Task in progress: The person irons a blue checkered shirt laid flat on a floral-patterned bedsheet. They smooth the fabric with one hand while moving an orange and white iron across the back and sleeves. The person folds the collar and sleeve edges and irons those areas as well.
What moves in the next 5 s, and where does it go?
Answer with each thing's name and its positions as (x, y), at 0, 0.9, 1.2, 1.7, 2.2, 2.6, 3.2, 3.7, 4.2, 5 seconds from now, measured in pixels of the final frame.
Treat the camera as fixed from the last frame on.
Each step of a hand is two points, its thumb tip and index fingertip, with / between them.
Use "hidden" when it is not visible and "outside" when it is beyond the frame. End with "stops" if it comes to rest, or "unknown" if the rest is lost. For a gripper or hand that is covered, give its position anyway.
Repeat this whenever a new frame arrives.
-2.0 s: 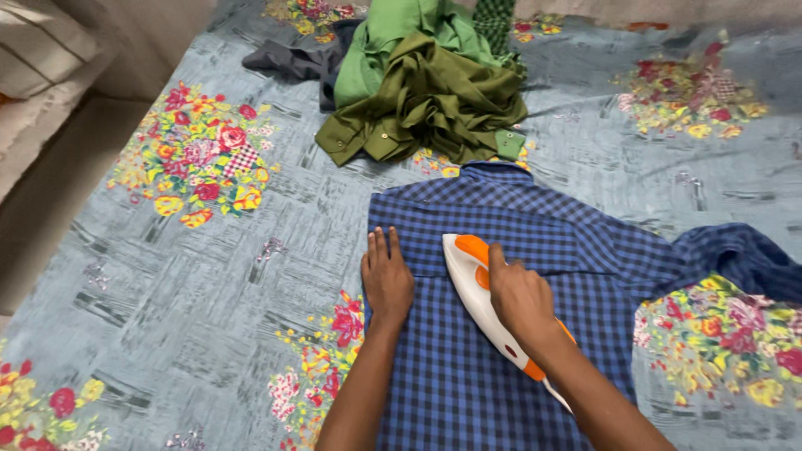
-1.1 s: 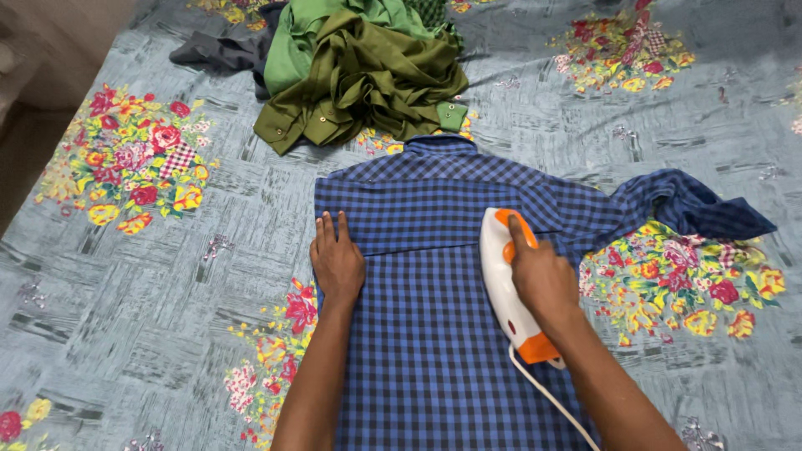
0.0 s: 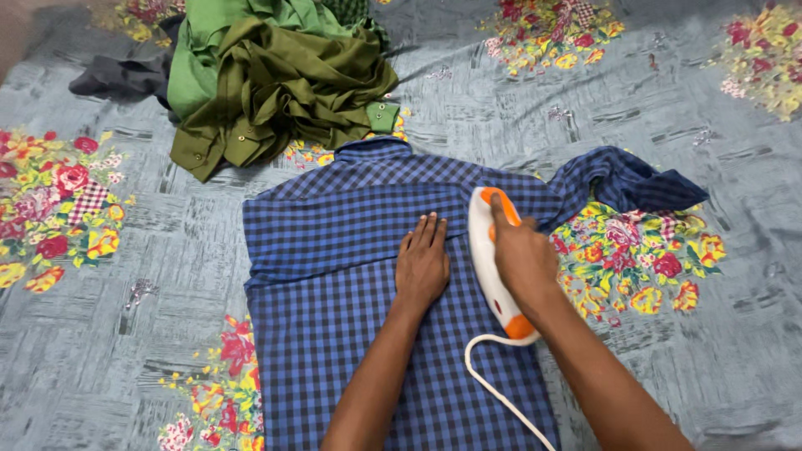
orange and white iron: (504, 264) (524, 361) (568, 397) (452, 378) (405, 423) outside outside outside (756, 361) (745, 294)
left hand: (442, 251)/(441, 219) (418, 305)/(401, 269) (383, 326)/(364, 288) (333, 341)/(312, 308) (309, 336)/(305, 311) (307, 340)/(301, 318) (323, 339)/(311, 314) (439, 356)/(432, 321) (443, 352)/(435, 316) (603, 347)/(607, 313)
right hand: (498, 232)/(498, 196) (530, 319)/(516, 270) (573, 346)/(565, 292) (429, 354)/(427, 323) (391, 404)/(386, 374) outside/(346, 440) (479, 440)/(476, 379) (560, 409)/(551, 346) (752, 372)/outside (708, 326)/(770, 320)

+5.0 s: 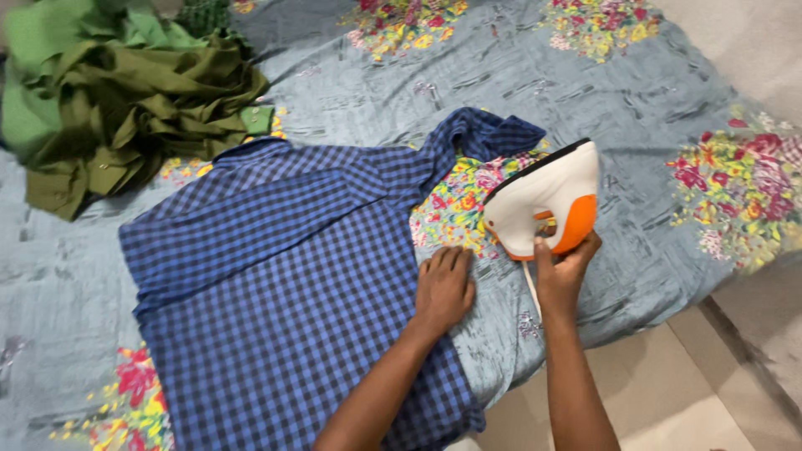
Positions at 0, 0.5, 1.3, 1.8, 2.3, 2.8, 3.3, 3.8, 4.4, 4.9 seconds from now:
blue checkered shirt: (294, 307) (296, 279) (285, 252) (302, 293) (299, 295) (275, 278) (269, 264) (282, 259) (274, 260) (273, 258)
left hand: (471, 281)/(469, 250) (473, 174)/(467, 153) (442, 98)/(441, 100) (166, 97)/(172, 106) (130, 256)/(95, 255) (375, 166)/(350, 165) (386, 152)/(374, 156) (390, 178)/(382, 163) (392, 160)/(362, 160) (390, 150)/(383, 141)
right hand: (539, 240)/(579, 224) (448, 247)/(450, 238) (438, 186)/(456, 173) (400, 200)/(431, 173) (393, 210)/(396, 198) (402, 209)/(403, 203) (401, 197)/(406, 189) (400, 201)/(406, 194) stops

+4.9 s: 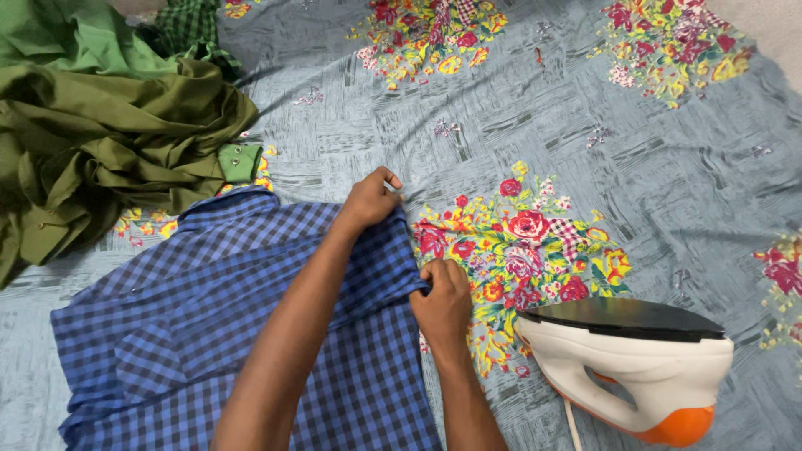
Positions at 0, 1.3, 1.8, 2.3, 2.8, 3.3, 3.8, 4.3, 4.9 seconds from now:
blue checkered shirt: (244, 361) (242, 365) (253, 387) (283, 389) (275, 392) (270, 398) stops
left hand: (400, 198)/(392, 185) (407, 199)/(392, 180) (174, 293)/(143, 292) (148, 325)/(125, 339) (68, 313)/(42, 315) (227, 324)/(215, 294) (206, 336)/(154, 291) (222, 341)/(178, 296) (460, 372)/(469, 333)
right hand: (417, 281)/(428, 273) (425, 287)/(431, 281) (422, 286)/(426, 261) (423, 283)/(426, 261) (401, 297)/(395, 272) (268, 301)/(263, 277) (356, 253)/(379, 209) (306, 291)/(313, 239) (494, 362)/(496, 341)

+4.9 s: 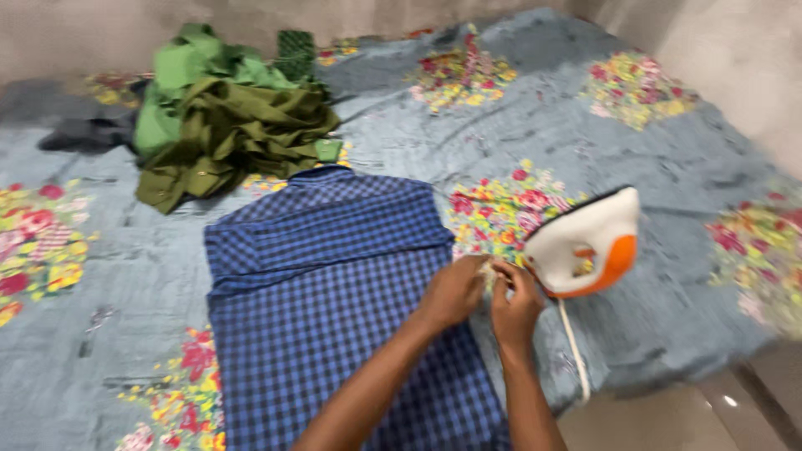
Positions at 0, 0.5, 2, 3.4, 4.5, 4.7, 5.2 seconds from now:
orange and white iron: (586, 246) (564, 240) (402, 251) (467, 303) (463, 366) (378, 310) (298, 265)
left hand: (479, 279)/(485, 258) (583, 287)/(575, 270) (316, 267)/(299, 235) (402, 285)/(395, 255) (351, 288)/(345, 262) (285, 269)/(278, 246) (281, 259)/(270, 235)
right hand: (501, 276)/(503, 263) (556, 285)/(575, 273) (401, 229)/(403, 197) (467, 286)/(464, 253) (482, 364)/(472, 328) (379, 296)/(385, 263) (291, 244)/(282, 214)

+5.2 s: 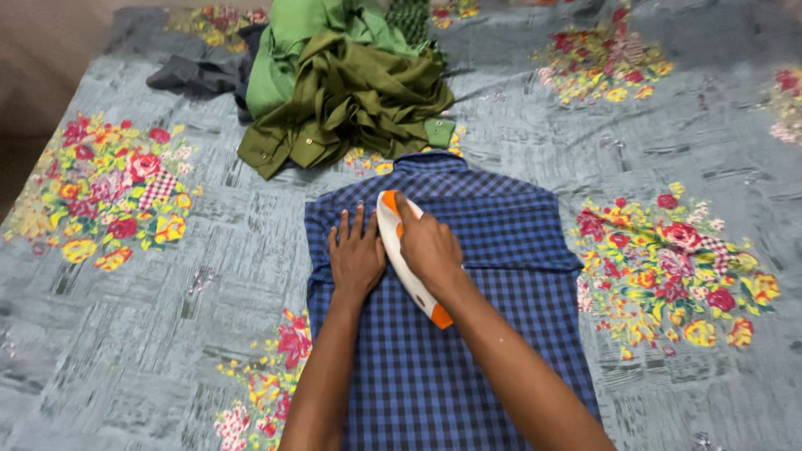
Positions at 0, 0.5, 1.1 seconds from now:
orange and white iron: (412, 258) (451, 250) (517, 265)
left hand: (381, 240)/(374, 211) (386, 244)/(373, 213) (434, 242)/(434, 208)
right hand: (403, 231)/(398, 195) (453, 222)/(449, 186) (517, 233)/(517, 195)

